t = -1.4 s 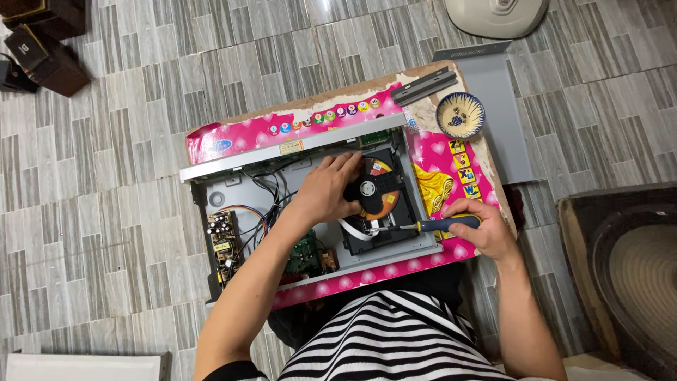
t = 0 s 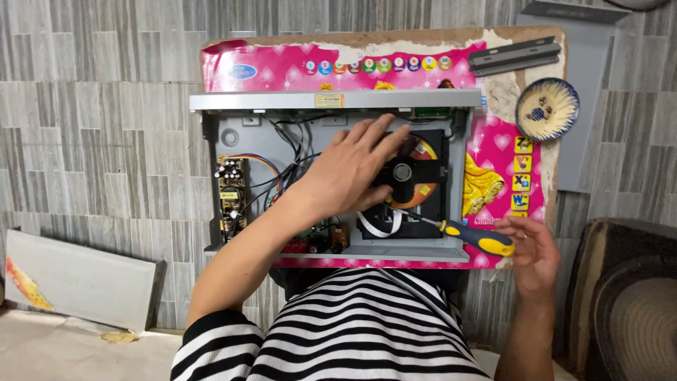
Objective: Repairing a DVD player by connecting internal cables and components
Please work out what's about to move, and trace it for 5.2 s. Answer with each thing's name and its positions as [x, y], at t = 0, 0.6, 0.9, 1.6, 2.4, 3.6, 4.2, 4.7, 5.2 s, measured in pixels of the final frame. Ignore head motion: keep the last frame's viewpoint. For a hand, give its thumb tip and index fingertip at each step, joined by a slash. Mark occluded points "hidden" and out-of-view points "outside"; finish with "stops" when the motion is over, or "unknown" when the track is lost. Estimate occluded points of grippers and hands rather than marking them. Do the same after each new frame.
left hand: [381, 189]/[402, 126] [395, 189]/[412, 157] [390, 190]/[409, 160] [396, 185]/[415, 148] [396, 186]/[414, 147] [394, 187]/[414, 148] [395, 186]/[416, 148] [390, 190]/[417, 137] [176, 178]/[190, 172]
right hand: [513, 250]/[514, 218] [535, 240]/[522, 215] [526, 238]/[520, 216] [531, 217]/[529, 210] [534, 220]/[536, 211] [529, 216]/[532, 207] [525, 217]/[529, 207] stops

